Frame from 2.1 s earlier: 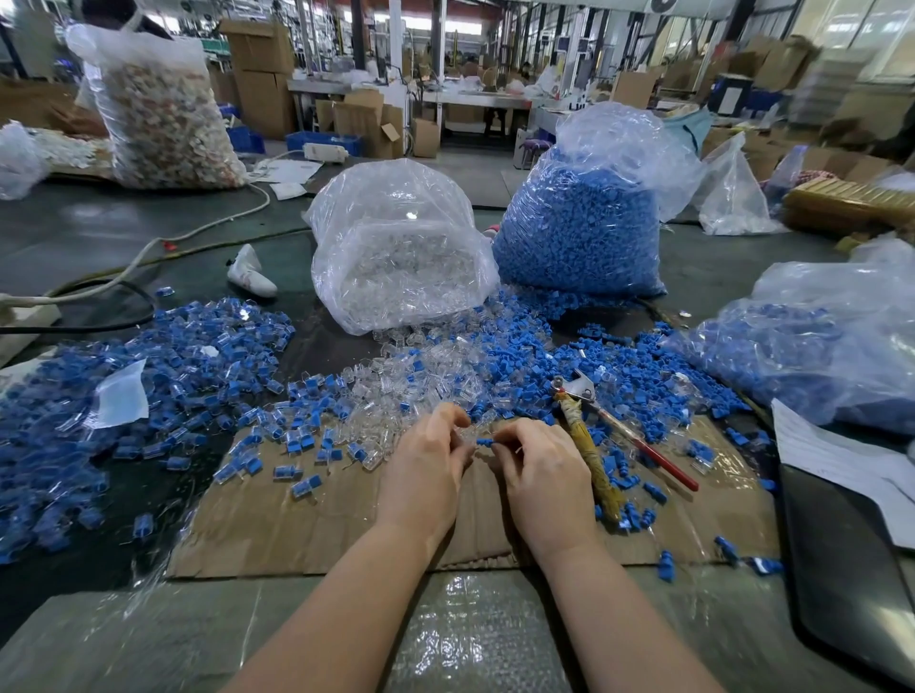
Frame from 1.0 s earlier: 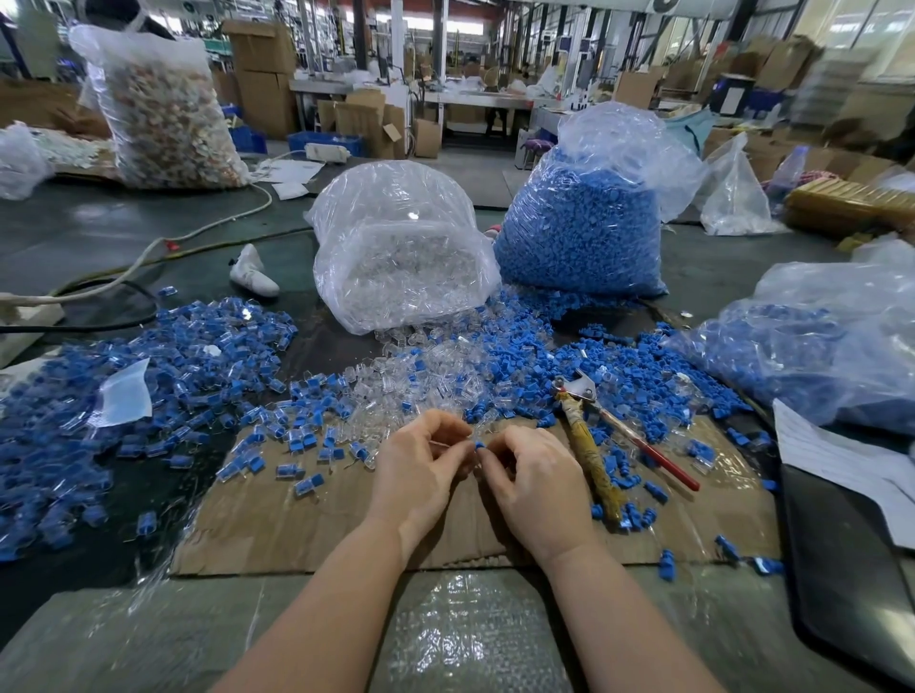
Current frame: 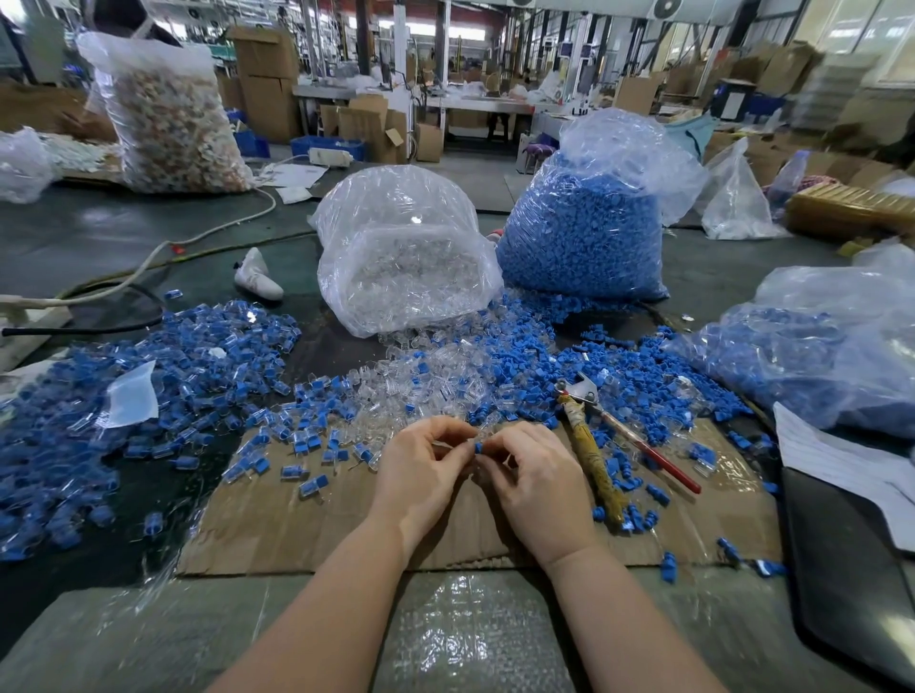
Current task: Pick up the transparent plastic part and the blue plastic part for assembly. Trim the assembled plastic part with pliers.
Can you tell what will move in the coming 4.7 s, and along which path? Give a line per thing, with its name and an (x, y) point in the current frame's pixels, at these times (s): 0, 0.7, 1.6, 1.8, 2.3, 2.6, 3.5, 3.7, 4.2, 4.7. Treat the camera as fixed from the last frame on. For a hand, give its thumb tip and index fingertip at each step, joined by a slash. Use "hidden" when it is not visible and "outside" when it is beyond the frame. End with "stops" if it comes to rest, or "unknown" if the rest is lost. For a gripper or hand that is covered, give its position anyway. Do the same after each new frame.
pliers with yellow and red handles: (580, 429) (580, 429) (574, 413) (515, 420) (506, 444) (509, 441) (500, 445) (526, 425) (583, 427) (582, 431)
small transparent plastic part: (472, 442) (469, 441) (465, 433) (464, 413) (453, 415) (453, 412) (454, 415) hidden hidden hidden
left hand: (471, 445)/(479, 432) (474, 449)/(488, 436) (464, 432)/(465, 419) (463, 416)/(454, 407) (447, 409)/(436, 402) (446, 408)/(434, 401) (448, 407)/(434, 402) (416, 399)/(409, 395) (324, 407)/(335, 397) (457, 419)/(459, 397)
right hand: (477, 459)/(486, 457) (473, 461)/(474, 444) (577, 420)/(605, 424) (519, 431)/(529, 463) (526, 498)/(517, 491) (528, 488)/(511, 479) (510, 492)/(492, 486) (532, 467)/(535, 431) (570, 441)/(609, 408) (573, 440)/(622, 397)

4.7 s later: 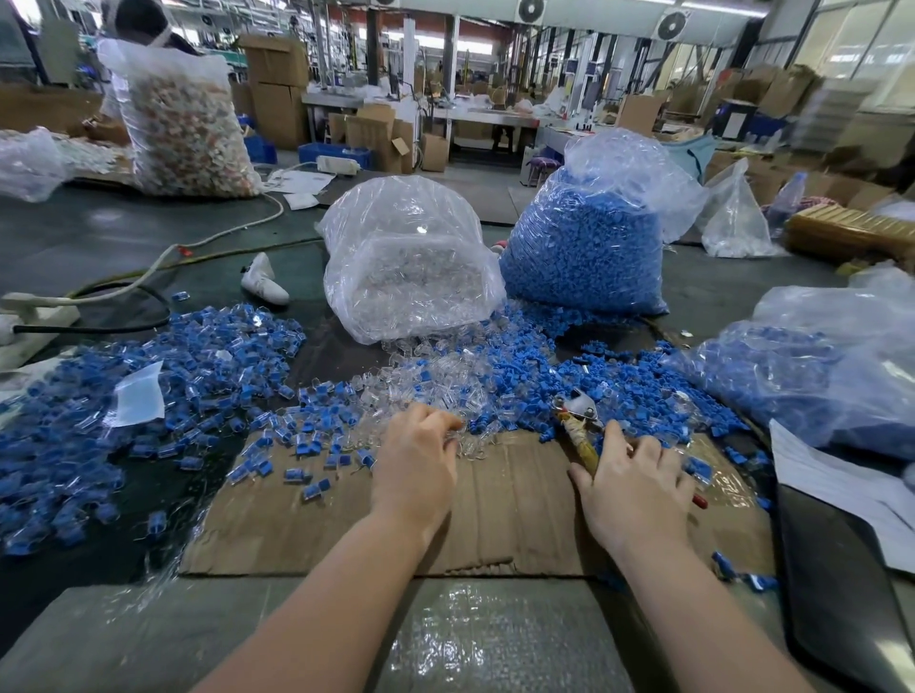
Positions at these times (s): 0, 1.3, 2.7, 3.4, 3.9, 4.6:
left hand: (457, 427)/(460, 406) (469, 432)/(474, 417) (479, 445)/(492, 442) (487, 451)/(491, 447) stops
right hand: (571, 451)/(620, 410) (502, 447)/(498, 442) (488, 460)/(486, 439) (525, 441)/(542, 411) (570, 449)/(613, 414) (563, 453)/(603, 420)

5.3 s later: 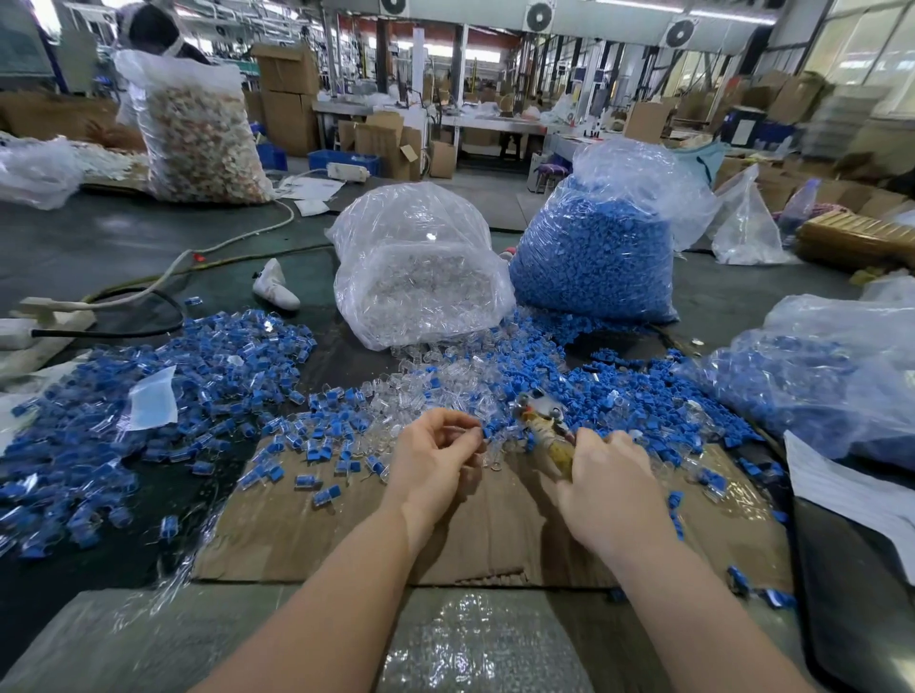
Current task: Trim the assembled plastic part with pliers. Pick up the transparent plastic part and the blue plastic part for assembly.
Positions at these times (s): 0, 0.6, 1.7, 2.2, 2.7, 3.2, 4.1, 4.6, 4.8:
pliers with yellow and red handles: (552, 442) (521, 447) (544, 448) (589, 452) stops
small blue plastic part: (483, 433) (470, 412) hidden hidden hidden hidden hidden hidden hidden
small transparent plastic part: (479, 432) (467, 415) hidden hidden hidden hidden hidden hidden hidden
left hand: (477, 435)/(481, 429) (461, 412)/(465, 406) (421, 406)/(421, 404) (410, 416)/(407, 398) (500, 456)/(505, 416) (503, 461)/(502, 445) (495, 460)/(498, 441) stops
right hand: (565, 463)/(575, 458) (519, 491)/(522, 490) (537, 485)/(544, 481) (580, 463)/(616, 423) (572, 457)/(611, 411) (531, 439)/(518, 434) (524, 463)/(514, 445) (523, 466)/(513, 454) (520, 468)/(514, 457)

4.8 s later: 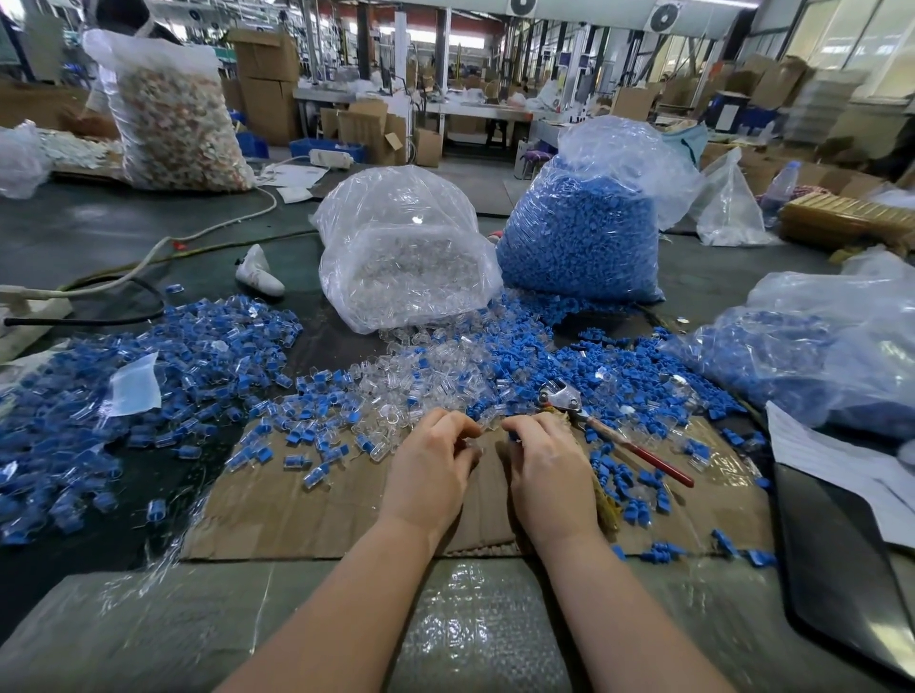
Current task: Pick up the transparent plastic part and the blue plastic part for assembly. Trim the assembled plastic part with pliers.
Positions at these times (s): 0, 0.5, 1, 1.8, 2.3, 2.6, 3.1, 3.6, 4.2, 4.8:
pliers with yellow and red handles: (582, 429) (582, 429) (582, 429) (582, 429) (582, 429) (582, 429) (582, 429) (582, 429) (582, 429) (563, 431)
small blue plastic part: (512, 436) (497, 442) (494, 435) (490, 428) (481, 436) stops
right hand: (509, 443)/(502, 433) (499, 443)/(500, 440) (508, 437)/(499, 434) (499, 430)/(504, 443) (487, 439)/(500, 454) (481, 443)/(491, 446) (476, 450)/(478, 430) (479, 451)/(478, 429) (566, 438)/(608, 424) (577, 451)/(606, 412)

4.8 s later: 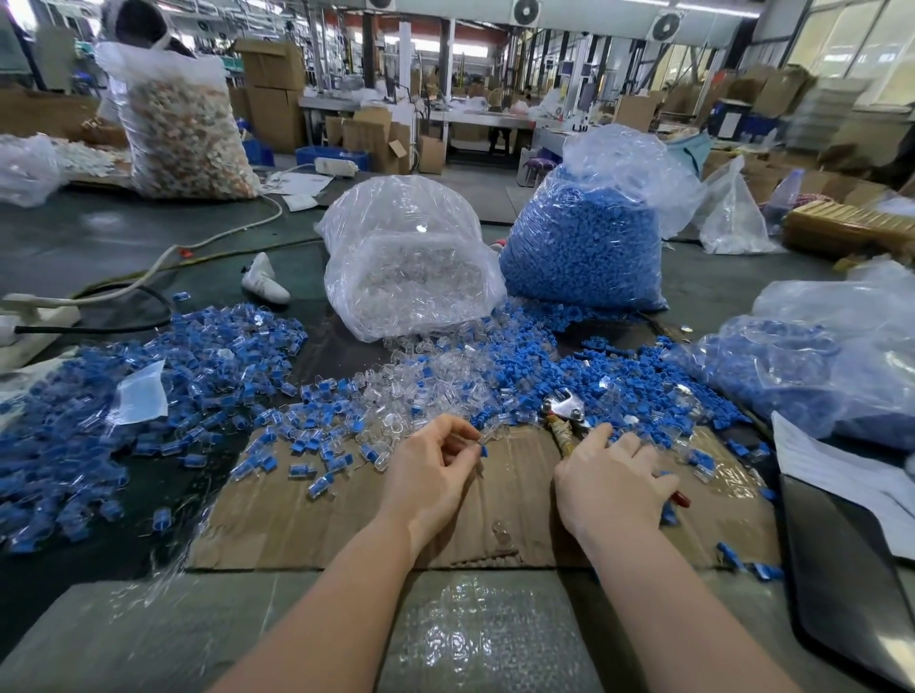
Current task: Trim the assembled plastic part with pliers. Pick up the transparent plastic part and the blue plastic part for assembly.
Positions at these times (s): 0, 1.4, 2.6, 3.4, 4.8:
pliers with yellow and red handles: (568, 442) (520, 426) (520, 429) (577, 432) (601, 435)
small blue plastic part: (483, 451) (468, 402) hidden hidden hidden
small transparent plastic part: (479, 444) (465, 404) (463, 408) hidden hidden
left hand: (477, 445)/(485, 438) (458, 402)/(459, 394) (453, 406)/(459, 398) (430, 413)/(435, 392) (495, 444)/(497, 428)
right hand: (581, 461)/(610, 422) (527, 480)/(512, 471) (518, 476)/(507, 478) (563, 440)/(596, 406) (537, 412)/(522, 417)

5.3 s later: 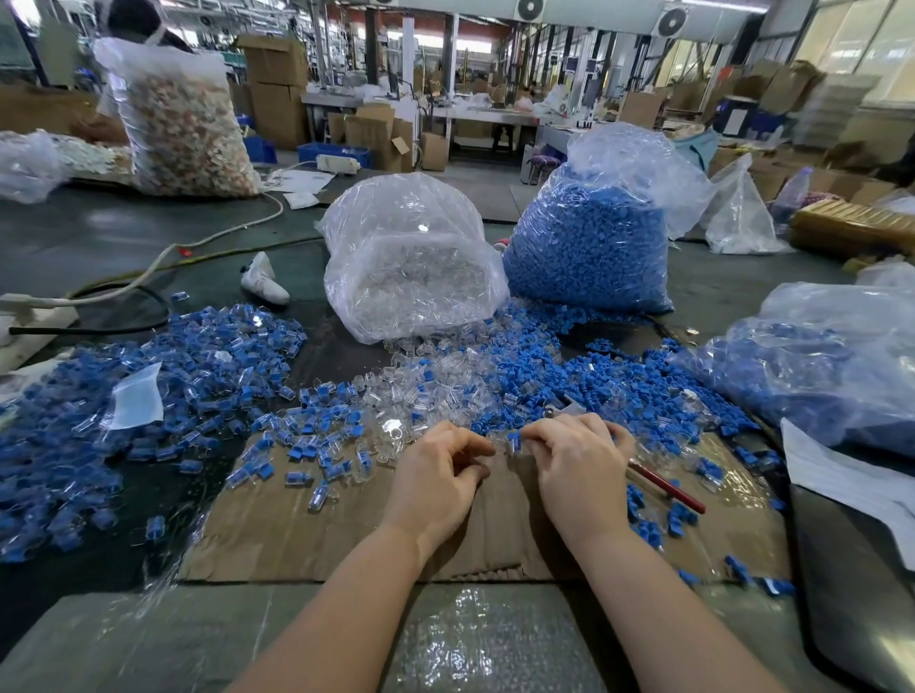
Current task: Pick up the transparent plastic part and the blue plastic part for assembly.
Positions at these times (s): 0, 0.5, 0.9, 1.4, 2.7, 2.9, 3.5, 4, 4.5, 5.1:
small transparent plastic part: hidden hidden (483, 457) (482, 450) (481, 442) (483, 437) (479, 453) (471, 450) (475, 441) (481, 446)
left hand: (489, 458)/(497, 443) (486, 460)/(496, 446) (486, 451)/(490, 436) (503, 457)/(498, 435) (482, 444)/(483, 432) (483, 439)/(485, 426) (495, 460)/(487, 436) (468, 442)/(477, 429) (470, 441)/(482, 434) (480, 445)/(489, 443)
right hand: (532, 444)/(522, 447) (525, 436)/(509, 438) (517, 426)/(510, 432) (507, 450)/(496, 448) (519, 452)/(505, 431) (526, 456)/(508, 441) (516, 454)/(504, 440) (525, 466)/(510, 452) (537, 463)/(526, 425) (529, 461)/(511, 445)

